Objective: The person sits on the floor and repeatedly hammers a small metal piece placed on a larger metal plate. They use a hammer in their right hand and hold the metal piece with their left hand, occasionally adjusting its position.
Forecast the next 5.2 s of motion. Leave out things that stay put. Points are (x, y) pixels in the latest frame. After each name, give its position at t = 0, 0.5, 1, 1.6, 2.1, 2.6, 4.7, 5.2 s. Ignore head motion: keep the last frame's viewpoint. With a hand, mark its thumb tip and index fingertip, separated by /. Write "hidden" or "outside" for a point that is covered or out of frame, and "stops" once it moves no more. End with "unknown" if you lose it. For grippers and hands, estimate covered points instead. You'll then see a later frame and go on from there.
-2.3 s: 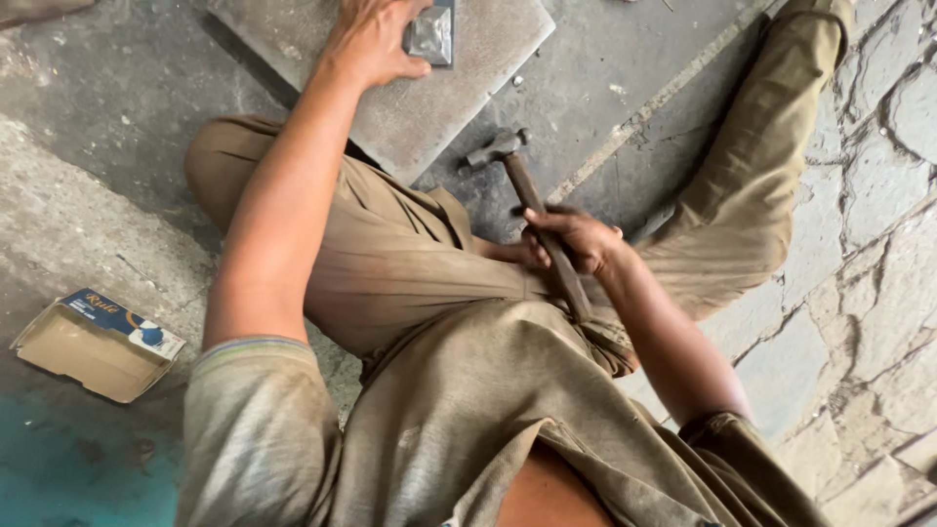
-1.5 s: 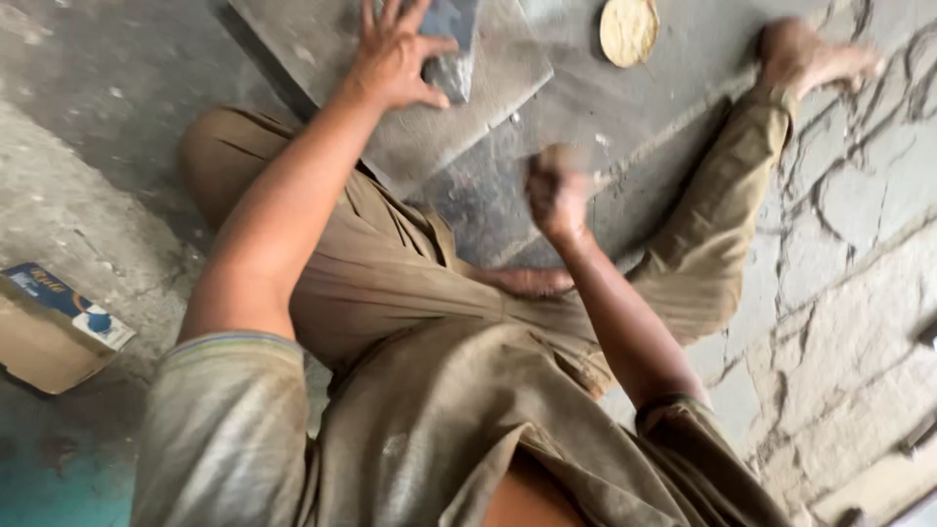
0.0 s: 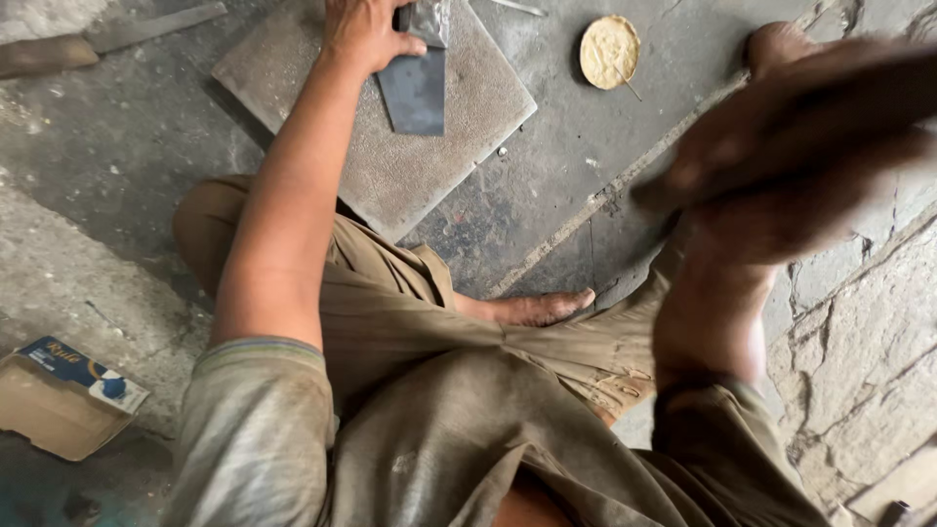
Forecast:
ball-peen hammer with wooden handle: (864, 105) (650, 63) (572, 87) (576, 123) (556, 122) (578, 124) (450, 76) (489, 79)
small steel block: hidden hidden (410, 74) (410, 107) (418, 97) (419, 61) hidden hidden
tapered dark metal sheet: hidden hidden (410, 99) (420, 78) (432, 77) (435, 36) hidden (439, 66)
right hand: (806, 137)/(718, 141) (607, 88)/(589, 114) (570, 125)/(558, 143) (553, 187)/(553, 209) (571, 161)/(554, 178) (590, 153)/(564, 177) (477, 74)/(471, 98) (485, 52)/(480, 68)

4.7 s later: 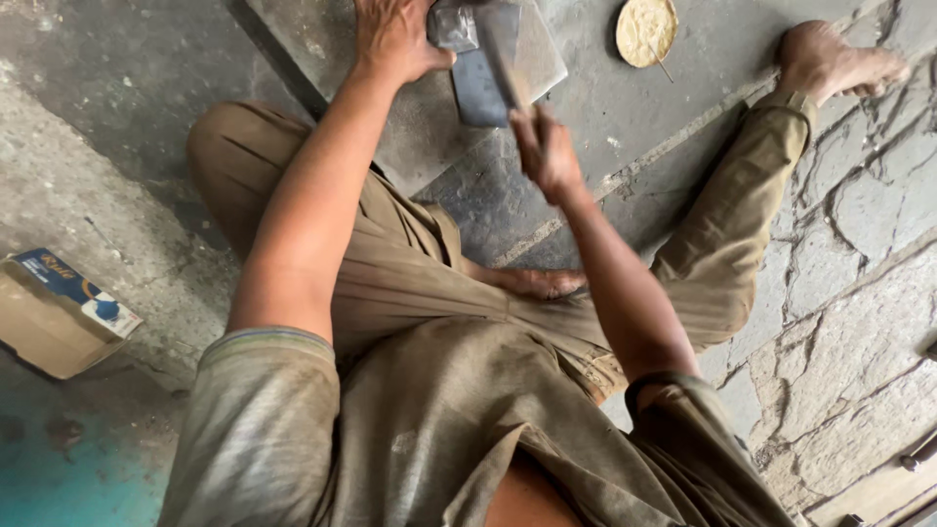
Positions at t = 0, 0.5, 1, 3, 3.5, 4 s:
ball-peen hammer with wooden handle: (509, 88) (550, 95) (617, 212) (604, 221) (622, 10) outside
tapered dark metal sheet: hidden (489, 73) (489, 73) hidden (444, 45) (443, 44)
right hand: (538, 89)/(526, 111) (551, 69)/(541, 83) (634, 218)/(599, 242) (604, 217)/(585, 221) (605, 58)/(593, 38) (586, 53)/(575, 81)

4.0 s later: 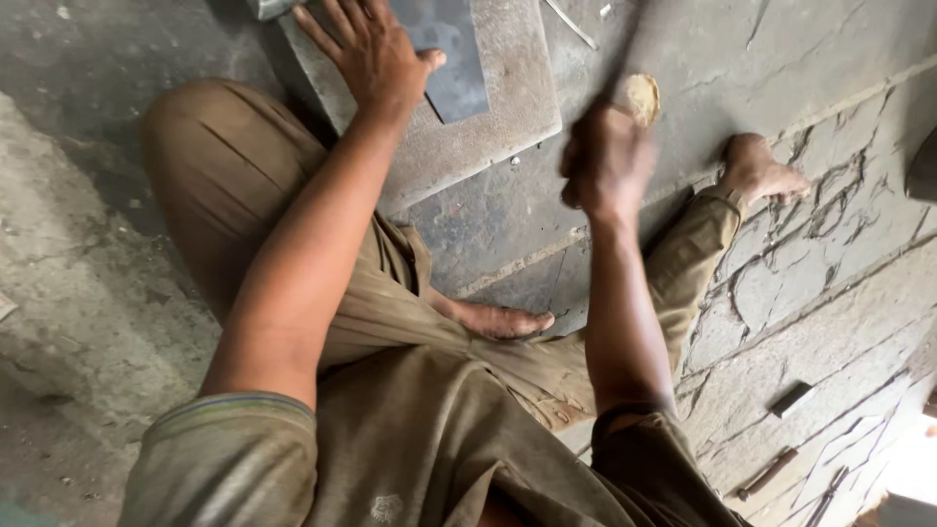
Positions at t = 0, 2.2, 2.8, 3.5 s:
ball-peen hammer with wooden handle: (622, 66) (498, 192) (567, 281) (575, 278)
tapered dark metal sheet: (447, 53) (459, 79) (455, 66) (457, 49)
left hand: (448, 55)/outside (455, 57)/outside (431, 101)/(496, 16) (463, 53)/(458, 21)
right hand: (605, 117)/(583, 138) (514, 232)/(518, 242) (574, 287)/(548, 308) (582, 286)/(556, 293)

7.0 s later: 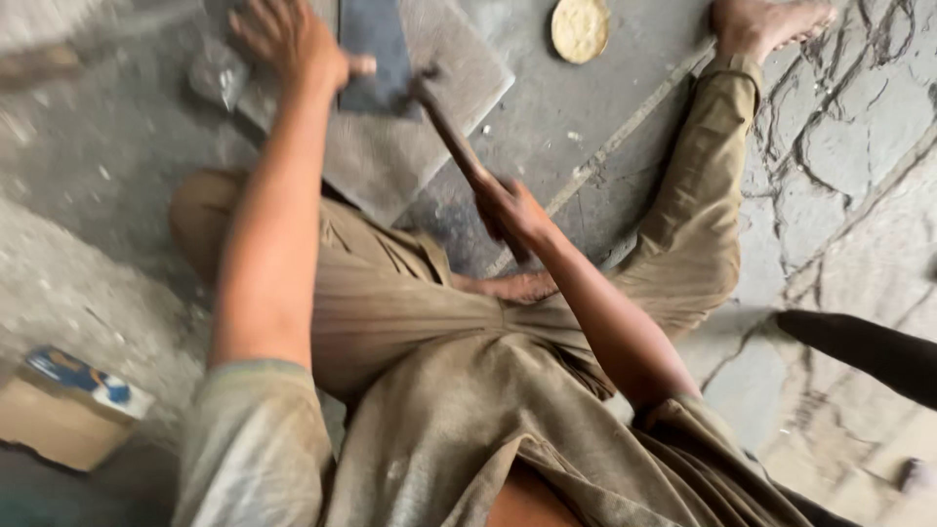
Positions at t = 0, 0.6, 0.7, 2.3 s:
ball-peen hammer with wooden handle: (463, 154) (522, 230) (525, 232) (526, 207)
tapered dark metal sheet: (373, 51) (364, 44) (361, 34) outside
left hand: (368, 48)/outside (369, 52)/(308, 9) (332, 19)/outside outside
right hand: (480, 173)/(486, 208) (516, 228)/(513, 225) (521, 226)/(511, 224) (522, 197)/(508, 198)

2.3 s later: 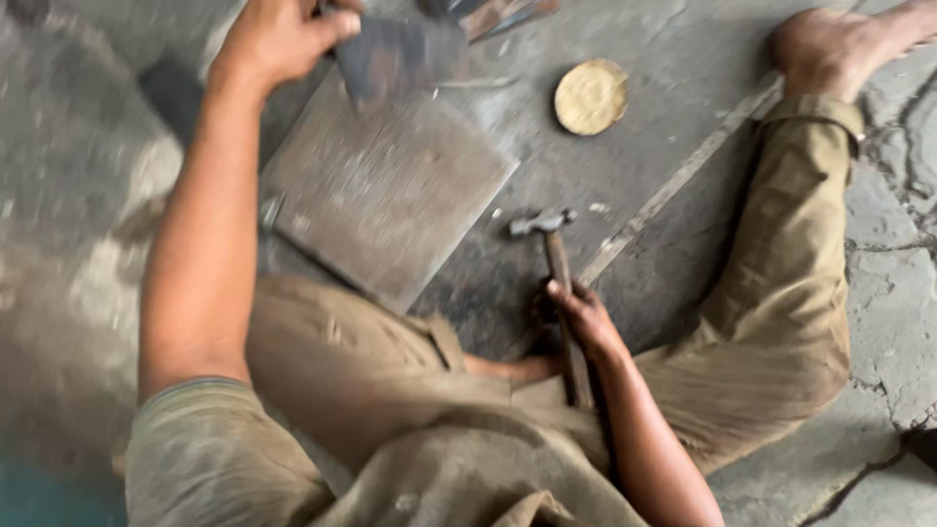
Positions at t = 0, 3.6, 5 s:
ball-peen hammer with wooden handle: (561, 293) (441, 145) (499, 225)
small steel block: (269, 212) (347, 147) (372, 147)
tapered dark metal sheet: (403, 59) (376, 179) (389, 181)
left hand: (349, 43)/(344, 37) (373, 162)/(339, 124) (385, 162)/(362, 130)
right hand: (552, 285)/(544, 284) (459, 209)/(463, 237) (506, 269)/(504, 284)

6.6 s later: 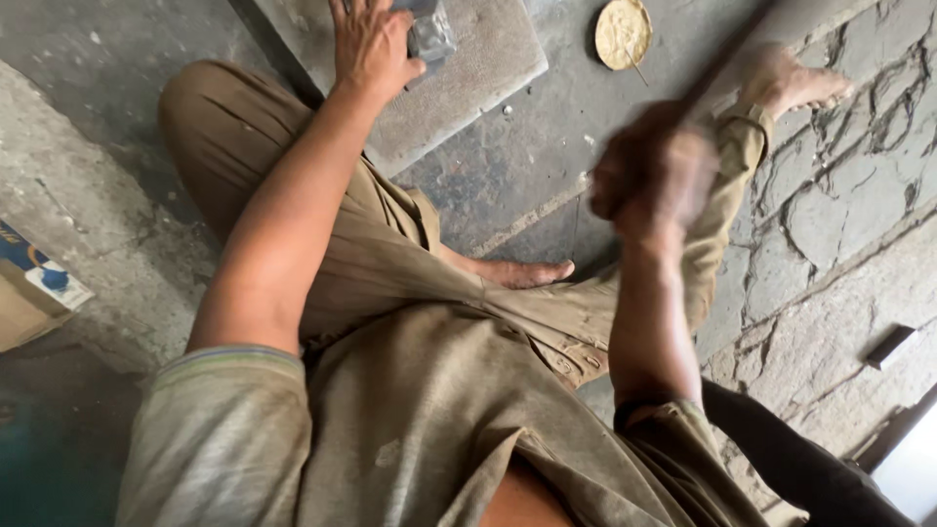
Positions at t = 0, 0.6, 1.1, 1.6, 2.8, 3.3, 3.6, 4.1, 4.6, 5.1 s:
ball-peen hammer with wooden handle: (725, 73) (563, 93) (628, 99) (517, 78) (564, 39) (554, 207) (554, 201) (552, 212) stops
small steel block: (429, 37) (433, 45) (430, 81) (412, 70) hidden (400, 161) stops
tapered dark metal sheet: (416, 21) (410, 12) (417, 39) (402, 32) (421, 24) (427, 16) (421, 20) (429, 39) (418, 24) (366, 25)
left hand: (423, 65)/(406, 19) (428, 83)/(411, 15) (433, 113)/(409, 59) (425, 94)/(391, 41) unknown
right hand: (645, 123)/(617, 151) (555, 158)/(540, 170) (588, 174)/(563, 191) (525, 149)/(517, 159) (556, 94)/(544, 120) (554, 227)/(533, 245) (553, 219)/(532, 238) (552, 229)/(530, 245) (554, 233)/(531, 248) (556, 232)/(532, 240)

